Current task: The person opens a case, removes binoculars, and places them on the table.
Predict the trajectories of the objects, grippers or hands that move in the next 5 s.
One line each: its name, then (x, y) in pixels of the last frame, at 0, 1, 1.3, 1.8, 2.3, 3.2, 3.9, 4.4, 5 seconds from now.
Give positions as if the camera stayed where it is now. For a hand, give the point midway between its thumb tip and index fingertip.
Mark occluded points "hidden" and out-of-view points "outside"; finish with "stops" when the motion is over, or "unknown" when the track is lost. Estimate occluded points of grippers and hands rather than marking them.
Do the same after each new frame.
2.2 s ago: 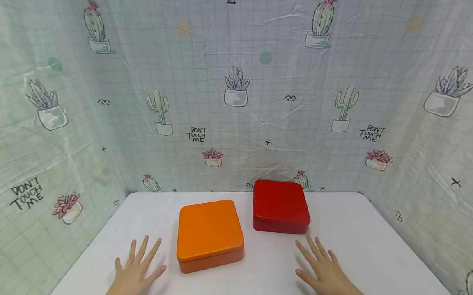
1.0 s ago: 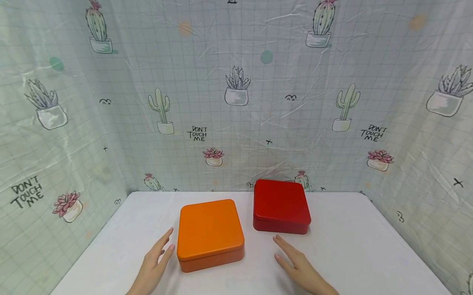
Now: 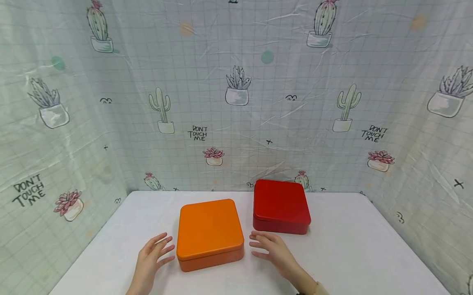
left hand: (163, 236) (172, 242) (174, 245) (175, 246) (175, 247) (175, 247) (174, 246) (174, 246) (171, 243)
right hand: (252, 234) (243, 237) (242, 239) (241, 240) (240, 238) (240, 239) (240, 239) (240, 238) (238, 234)

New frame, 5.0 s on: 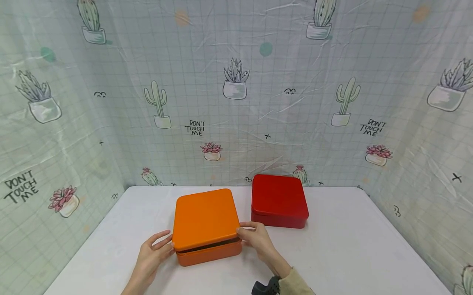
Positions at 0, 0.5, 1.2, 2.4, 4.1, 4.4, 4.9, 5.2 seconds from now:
orange square tin lid: (206, 218) (203, 219) (193, 221) (165, 227) (139, 240) (139, 242) stops
left hand: (169, 239) (165, 240) (153, 241) (118, 248) unknown
right hand: (236, 229) (234, 230) (224, 234) (203, 237) (174, 253) stops

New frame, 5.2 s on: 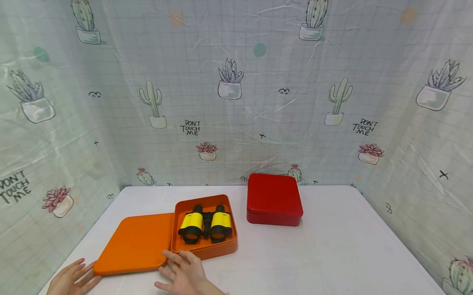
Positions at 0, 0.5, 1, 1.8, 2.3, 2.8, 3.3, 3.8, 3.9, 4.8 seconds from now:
right hand: (168, 252) (166, 254) (167, 254) (179, 244) (193, 237) (207, 232) (218, 227) (223, 226) (223, 225) (222, 217)

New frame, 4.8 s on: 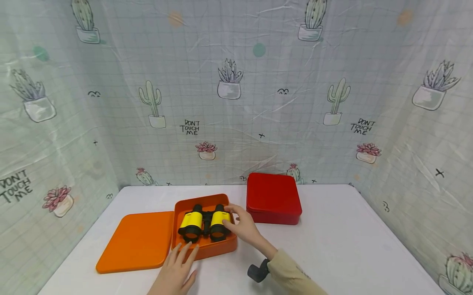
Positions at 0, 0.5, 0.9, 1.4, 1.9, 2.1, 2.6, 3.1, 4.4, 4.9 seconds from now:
yellow and black binoculars: (206, 222) (206, 222) (206, 222) (207, 222) (207, 222) (207, 223) (208, 222) (208, 221) (215, 215) (220, 216)
right hand: (222, 216) (216, 218) (212, 221) (208, 225) (206, 226) (207, 227) (207, 227) (207, 225) (217, 221) (222, 222)

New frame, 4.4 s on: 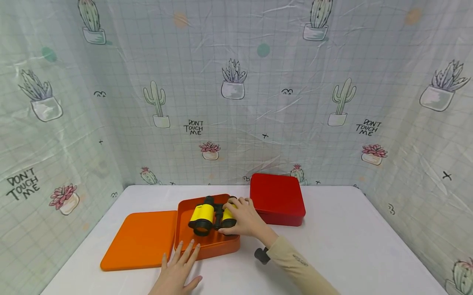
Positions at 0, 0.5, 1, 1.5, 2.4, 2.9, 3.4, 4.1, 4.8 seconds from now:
yellow and black binoculars: (218, 215) (222, 216) (232, 218) (242, 223) (264, 235) (274, 242) (278, 249) (276, 253) (274, 255)
right hand: (219, 221) (225, 222) (235, 226) (246, 231) (270, 246) (281, 254) (284, 261) (281, 265) (280, 265)

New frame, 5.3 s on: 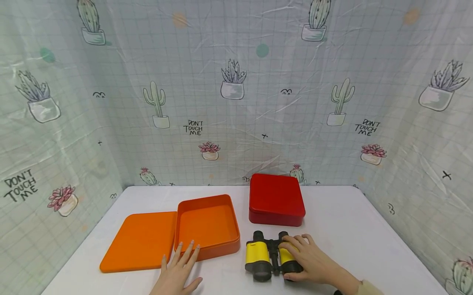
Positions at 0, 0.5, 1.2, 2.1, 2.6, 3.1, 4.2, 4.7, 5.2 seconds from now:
left hand: (200, 265) (200, 263) (208, 251) (241, 229) (251, 215) (250, 207) (243, 207) stops
right hand: (280, 264) (280, 261) (287, 256) (308, 234) (316, 218) (319, 207) (309, 210) stops

